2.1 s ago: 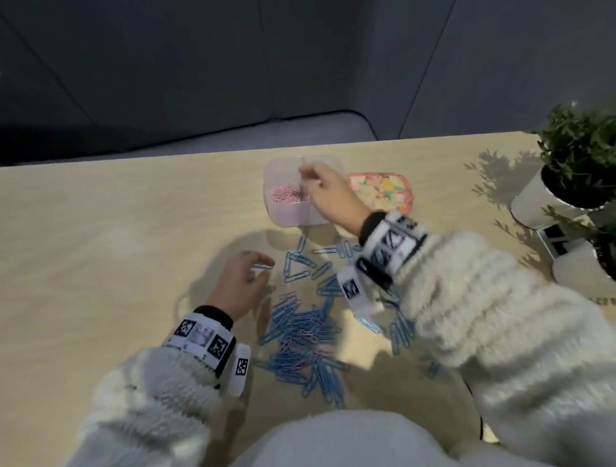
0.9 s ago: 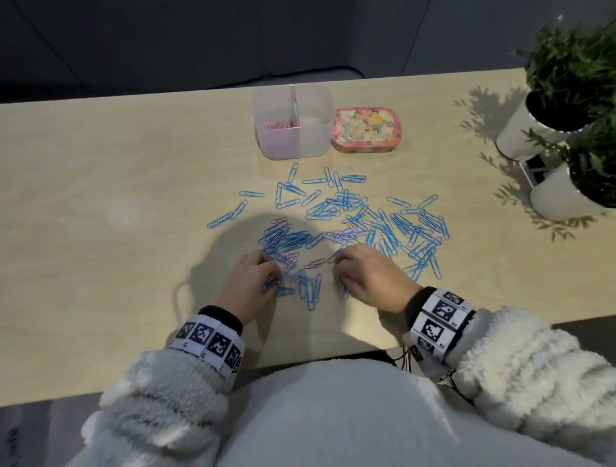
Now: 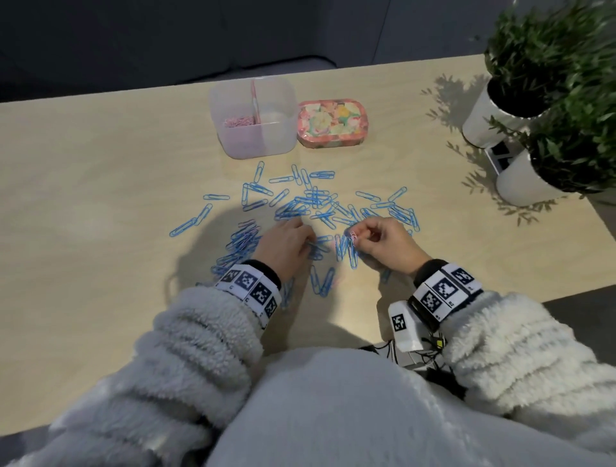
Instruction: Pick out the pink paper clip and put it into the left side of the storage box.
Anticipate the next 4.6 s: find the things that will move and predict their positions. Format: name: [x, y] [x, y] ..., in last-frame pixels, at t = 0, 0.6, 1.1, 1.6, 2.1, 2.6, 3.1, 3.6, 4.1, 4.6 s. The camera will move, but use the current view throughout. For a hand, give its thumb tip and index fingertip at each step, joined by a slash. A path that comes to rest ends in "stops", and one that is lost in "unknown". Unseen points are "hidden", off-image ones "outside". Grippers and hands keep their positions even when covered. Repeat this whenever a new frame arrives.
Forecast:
small bunch of pink paper clips: [353, 236] [371, 235] [370, 231] [342, 241] [349, 246] [355, 251] [384, 235] hidden hidden hidden
left hand: [307, 246]/[311, 240] [303, 241]/[303, 236] [314, 248]/[308, 235] [304, 223]/[305, 224] [310, 242]/[310, 239] [322, 247]/[325, 253] [340, 280]/[337, 275] [266, 240]/[265, 250] [281, 264]/[279, 260] [268, 258]/[269, 258]
right hand: [357, 241]/[350, 239] [375, 236]/[366, 235] [379, 228]/[374, 229] [334, 245]/[350, 242] [338, 245]/[335, 246] [344, 262]/[352, 262] [383, 239]/[374, 235] [303, 275]/[303, 265] [319, 258]/[311, 256] [316, 265]/[319, 267]

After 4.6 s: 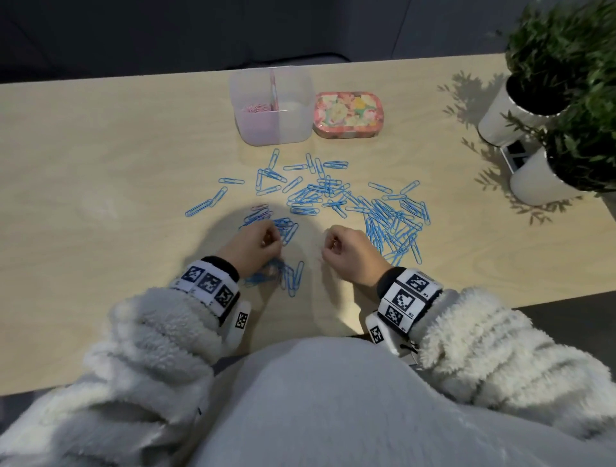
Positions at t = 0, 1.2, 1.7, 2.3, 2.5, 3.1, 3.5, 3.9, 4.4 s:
small bunch of pink paper clips: hidden hidden hidden hidden hidden hidden hidden [267, 211] [319, 197]
left hand: [278, 242]/[279, 242] [241, 219]/[238, 231] [237, 105]/[236, 111] [243, 184]/[246, 183] [242, 236]/[238, 231] [263, 226]/[259, 223] [254, 228]/[249, 227] [250, 229]/[247, 228] [241, 210]/[239, 205]
right hand: [325, 252]/[328, 253] [263, 53]/[260, 82] [266, 50]/[248, 69] [277, 208]/[270, 211] [284, 229]/[280, 230] [297, 227]/[297, 228] [281, 197]/[277, 203] [271, 210]/[275, 213] [323, 198]/[316, 192]

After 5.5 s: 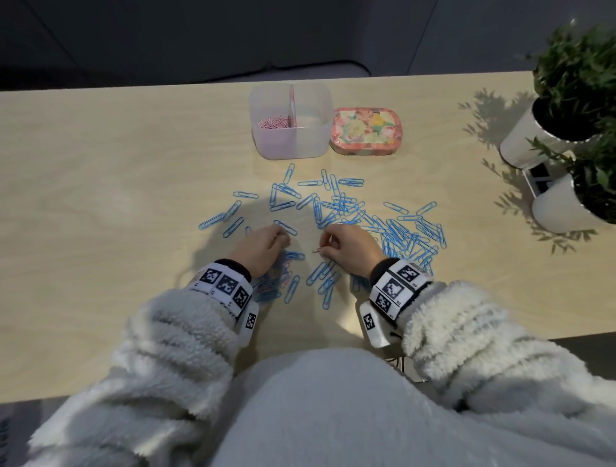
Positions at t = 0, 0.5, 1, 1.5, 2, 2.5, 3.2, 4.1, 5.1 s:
small bunch of pink paper clips: [319, 249] [333, 237] [329, 254] [332, 257] [330, 256] [313, 166] hidden hidden hidden
small bunch of pink paper clips: hidden [281, 264] [281, 264] [293, 262] [296, 265] hidden hidden [272, 178] hidden
left hand: [284, 238]/[286, 242] [279, 234]/[277, 230] [268, 253]/[266, 247] [289, 259]/[287, 257] [290, 261]/[290, 259] [288, 262]/[286, 252] [287, 264]/[291, 255] [274, 173]/[272, 184] [237, 277]/[236, 271]
right hand: [322, 251]/[322, 249] [339, 237]/[326, 241] [325, 244]/[327, 255] [336, 250]/[331, 251] [335, 252]/[328, 252] [314, 156]/[305, 159] [317, 255]/[311, 254] [323, 262]/[318, 263] [269, 271]/[268, 268]

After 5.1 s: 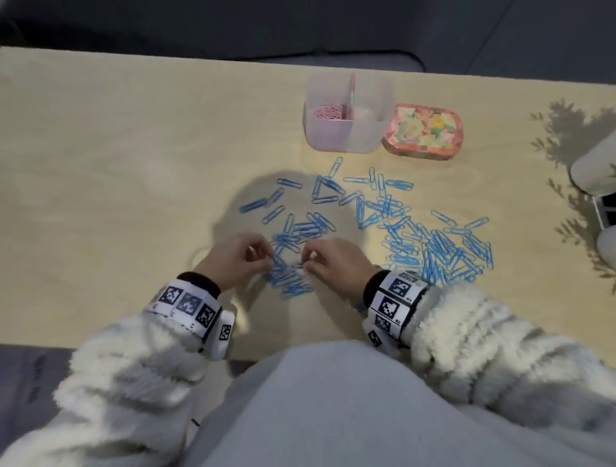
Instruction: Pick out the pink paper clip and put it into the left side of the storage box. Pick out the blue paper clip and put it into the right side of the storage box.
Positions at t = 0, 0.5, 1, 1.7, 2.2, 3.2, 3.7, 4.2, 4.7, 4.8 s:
small bunch of pink paper clips: [300, 265] [339, 261] [331, 257] [319, 250] hidden hidden [373, 116] hidden hidden hidden
left hand: [272, 265]/[272, 260] [290, 270]/[290, 259] [247, 247]/[263, 242] [266, 241]/[263, 238] [247, 238]/[244, 246] [307, 111]/[314, 118] [325, 76]/[333, 74] [268, 217]/[253, 207] [321, 242]/[320, 235] [317, 230]/[311, 213]
right hand: [304, 265]/[303, 261] [345, 252]/[335, 248] [294, 282]/[303, 276] [322, 250]/[307, 250] [329, 242]/[330, 241] [400, 223]/[398, 234] [381, 122]/[356, 123] [446, 183]/[444, 183] [430, 232]/[420, 219] [462, 225]/[459, 218]

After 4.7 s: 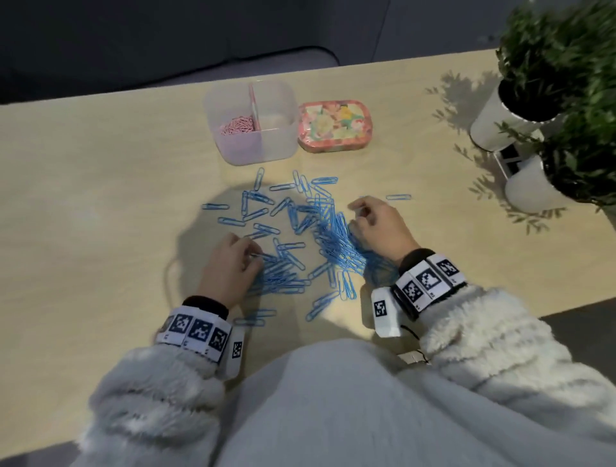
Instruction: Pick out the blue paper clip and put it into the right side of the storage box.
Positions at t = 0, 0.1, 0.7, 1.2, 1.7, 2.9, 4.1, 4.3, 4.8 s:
bunch of blue paper clips: [332, 236] [332, 236] [307, 235] [314, 217] [292, 102] [272, 120] [272, 120] [272, 120] hidden
bunch of blue paper clips: hidden hidden hidden hidden [278, 208] [286, 237] [288, 96] [279, 112] [270, 120]
left hand: [260, 258]/[258, 252] [252, 249]/[243, 232] [289, 242]/[294, 234] [275, 242]/[281, 230] [270, 239]/[275, 236] [259, 196]/[259, 190] [235, 225]/[227, 220] [236, 247]/[222, 233] [248, 278]/[221, 238]
right hand: [362, 221]/[351, 210] [389, 207]/[386, 200] [320, 245]/[312, 230] [321, 221]/[314, 219] [287, 105]/[288, 97] [300, 243]/[291, 244] [284, 92]/[281, 81] [275, 98]/[273, 86] [242, 212]/[247, 184]

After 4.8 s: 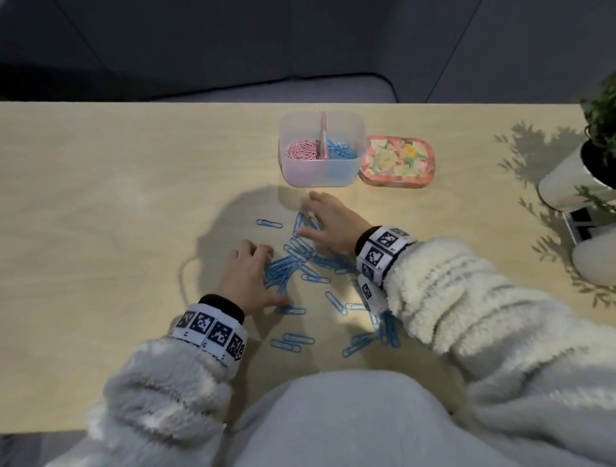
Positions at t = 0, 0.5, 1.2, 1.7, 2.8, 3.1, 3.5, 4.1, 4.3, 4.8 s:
bunch of blue paper clips: [301, 250] [300, 270] [352, 148] [338, 149] hidden hidden hidden hidden hidden hidden
small bunch of blue paper clips: [278, 272] [290, 274] [301, 271] [303, 272] [350, 148] hidden hidden hidden hidden hidden
large bunch of blue paper clips: [390, 298] [390, 298] [390, 298] [390, 298] [390, 298] [390, 298] [382, 308] [360, 307] [357, 308] [344, 288]
left hand: [292, 300]/[271, 255] [296, 275]/[294, 264] [288, 265]/[293, 261] [285, 266]/[293, 261] [357, 132]/[347, 125] [276, 214]/[274, 207] [313, 298]/[300, 255] [320, 315]/[321, 285] [333, 310]/[327, 259] [320, 275]/[326, 263]
right hand: [296, 234]/[303, 207] [322, 277]/[321, 281] [357, 148]/[364, 152] [346, 173]/[344, 182] [344, 286]/[340, 278] [417, 273]/[422, 260] [414, 298]/[424, 287] [368, 317]/[374, 286] [371, 290]/[396, 264] [350, 281]/[346, 274]

